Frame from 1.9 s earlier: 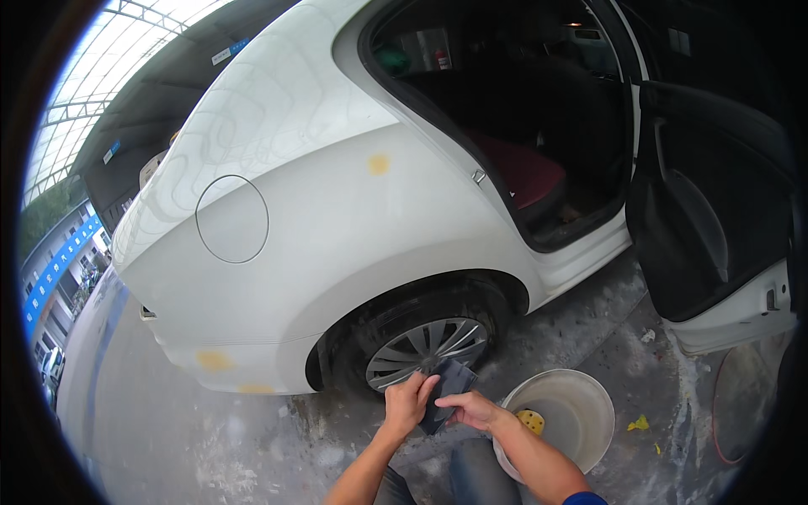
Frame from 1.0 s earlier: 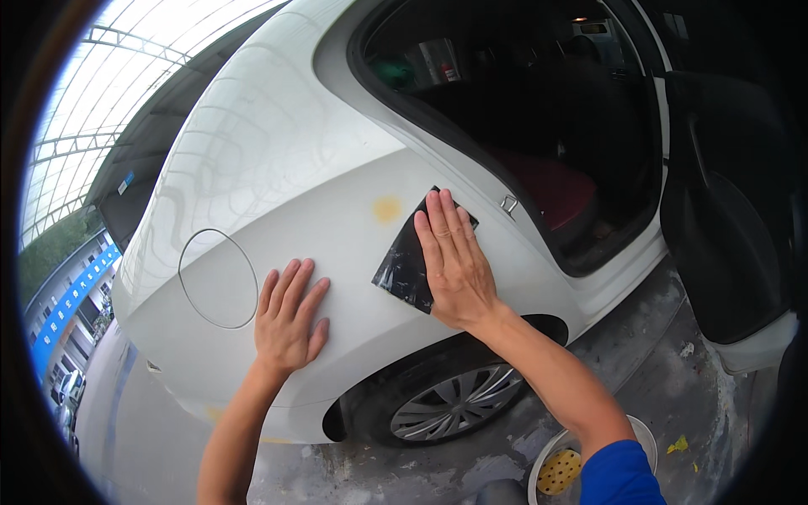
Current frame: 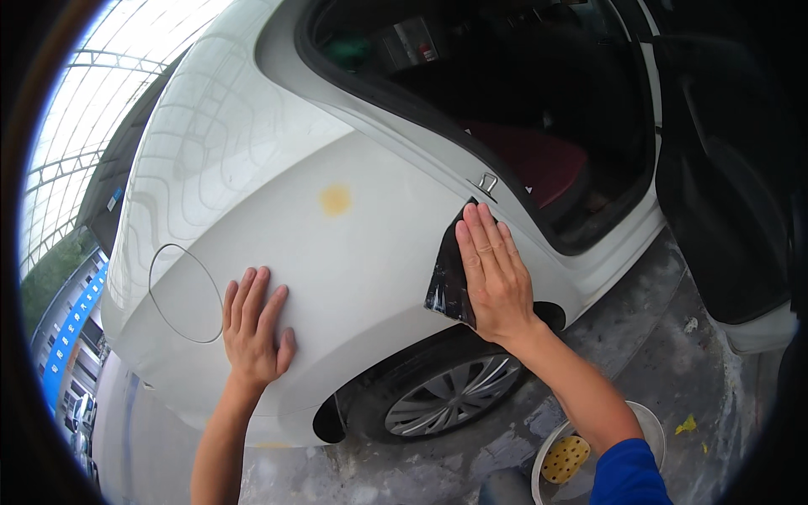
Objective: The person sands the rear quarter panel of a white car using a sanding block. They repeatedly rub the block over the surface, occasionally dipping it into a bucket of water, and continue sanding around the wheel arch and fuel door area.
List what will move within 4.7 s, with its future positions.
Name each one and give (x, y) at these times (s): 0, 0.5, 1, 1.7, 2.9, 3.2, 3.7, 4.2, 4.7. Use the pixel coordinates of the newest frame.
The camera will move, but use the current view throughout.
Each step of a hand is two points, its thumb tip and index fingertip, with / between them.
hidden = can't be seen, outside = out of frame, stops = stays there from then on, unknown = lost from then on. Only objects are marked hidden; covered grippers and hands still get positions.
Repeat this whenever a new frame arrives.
black sandpaper sheet: (462, 265) (411, 238) (379, 204) (370, 209) (247, 289) (447, 245) (513, 271) (493, 296) (491, 308)
left hand: (282, 328)/(279, 287) (291, 325)/(290, 282) (291, 325)/(289, 282) (290, 328)/(288, 284) (315, 358)/(321, 327) (309, 352)/(316, 319) (287, 338)/(267, 295) (272, 333)/(246, 281) (266, 332)/(242, 281)
right hand: (478, 266)/(462, 216) (428, 246)/(413, 187) (408, 223)/(387, 160) (393, 229)/(350, 166) (261, 293)/(226, 262) (428, 267)/(442, 196) (501, 277)/(507, 228) (481, 305)/(488, 262) (489, 307)/(489, 273)

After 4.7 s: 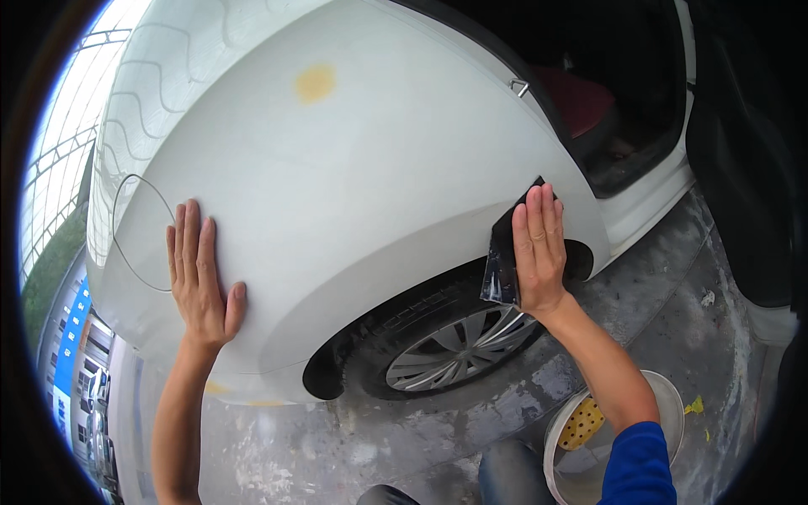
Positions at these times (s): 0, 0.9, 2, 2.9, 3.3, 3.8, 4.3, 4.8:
black sandpaper sheet: (518, 245) (519, 260) (377, 342) (462, 276) (310, 355) (286, 375) (314, 358) (388, 330)
left hand: (235, 276)/(206, 214) (248, 267)/(221, 203) (234, 264)/(205, 208) (233, 264)/(212, 207) (226, 266)/(213, 213) (234, 261)/(218, 204) (219, 288)/(196, 237) (214, 287)/(196, 241)
right hand: (514, 244)/(517, 199) (518, 251)/(493, 224) (382, 333)/(339, 327) (458, 267)/(408, 257) (319, 344)/(275, 335) (291, 374)/(256, 358) (326, 355)/(286, 339) (395, 326)/(350, 320)

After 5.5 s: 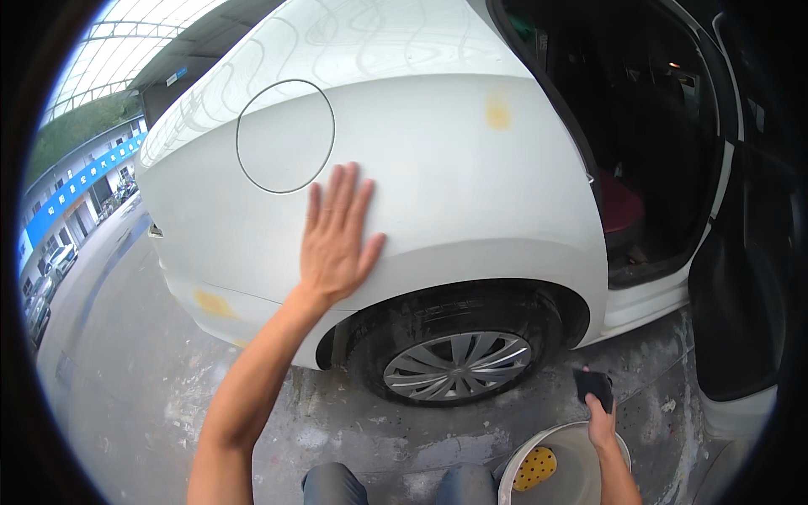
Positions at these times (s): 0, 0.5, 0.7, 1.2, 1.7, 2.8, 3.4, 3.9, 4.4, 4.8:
black sandpaper sheet: (593, 389) hidden hidden hidden hidden (546, 205) (563, 394) (550, 254) (538, 240) (539, 232)
left hand: (376, 232)/(363, 175) (426, 236)/(422, 180) (430, 237)/(424, 180) (437, 234)/(427, 178) (444, 233)/(435, 177) (361, 289)/(374, 246) (462, 236)/(495, 195) (467, 226)/(501, 184) unknown
right hand: (587, 398)/(586, 374) (523, 460)/(515, 465) (527, 456)/(518, 461) (499, 422)/(490, 427) (499, 416)/(489, 420) (567, 184)/(527, 180) (564, 391)/(568, 385) (514, 245)/(581, 239) (502, 260)/(568, 216) (501, 248)/(564, 208)

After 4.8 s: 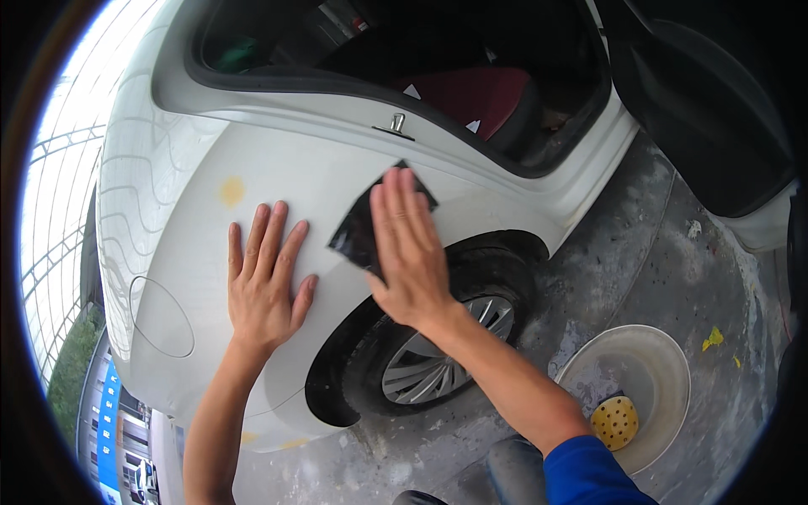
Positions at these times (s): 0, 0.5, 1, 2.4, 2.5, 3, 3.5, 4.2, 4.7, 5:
black sandpaper sheet: (380, 222) (367, 217) (368, 252) (454, 220) (427, 238) (372, 256) (389, 245) (442, 231) (367, 217) (440, 229)
left hand: (307, 274)/(298, 221) (289, 314)/(267, 259) (299, 318)/(267, 270) (263, 314)/(234, 268) (266, 310)/(237, 264) (267, 313)/(238, 268) (263, 319)/(234, 274) stops
right hand: (363, 262)/(380, 183) (362, 254)/(358, 178) (367, 272)/(347, 219) (412, 231)/(472, 189) (380, 236)/(450, 206) (338, 281)/(385, 218) (399, 250)/(364, 215) (420, 261)/(442, 194) (366, 246)/(359, 177) (429, 254)/(436, 190)

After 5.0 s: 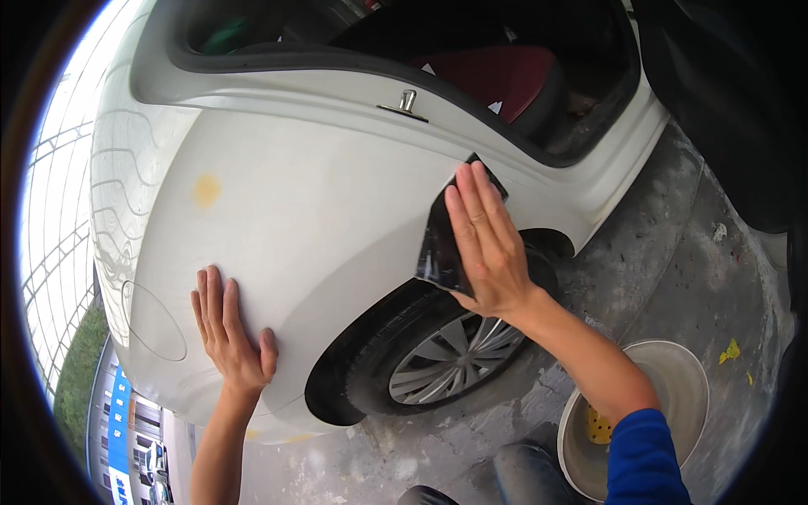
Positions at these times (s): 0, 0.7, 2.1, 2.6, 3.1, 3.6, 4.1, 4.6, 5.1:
black sandpaper sheet: (457, 229) (297, 263) (509, 223) (541, 219) (527, 223) (486, 222) (416, 233) (350, 295) (344, 318)
right hand: (444, 257)/(454, 183) (306, 278)/(265, 231) (477, 239)/(528, 190) (511, 216)/(561, 194) (505, 223)/(550, 192) (478, 240)/(502, 183) (429, 247)/(407, 192) (339, 307)/(367, 256) (347, 318)/(331, 282)

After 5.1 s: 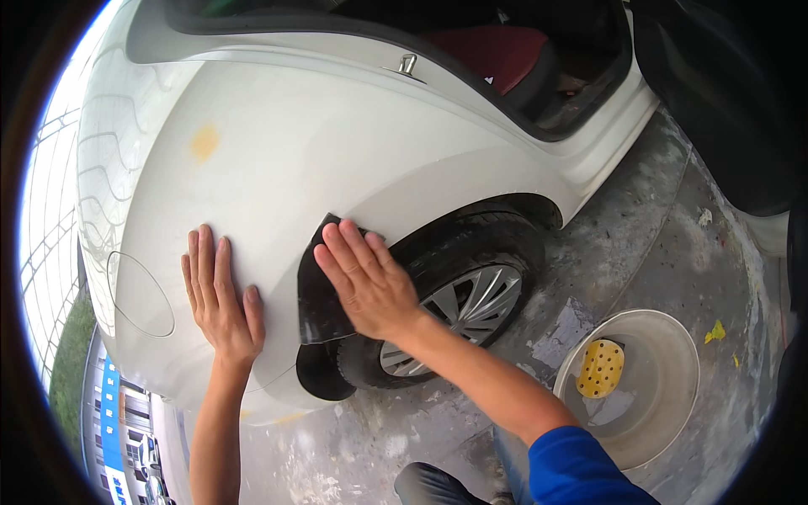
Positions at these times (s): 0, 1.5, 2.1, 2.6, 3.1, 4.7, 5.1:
black sandpaper sheet: (336, 280) (315, 309) (621, 361) (617, 372) (610, 323) (605, 290) (366, 215)
left hand: (244, 283)/(219, 235) (243, 278)/(228, 231) (228, 278)/(221, 235) (237, 285)/(224, 235) (256, 269)/(236, 226) (315, 342)/(269, 331) (296, 368)/(263, 339)
right hand: (339, 281)/(324, 241) (320, 308)/(287, 282) (619, 349)/(608, 340) (602, 368)/(603, 368) (615, 292)/(596, 294) (614, 270)/(593, 280) (355, 181)/(360, 201)

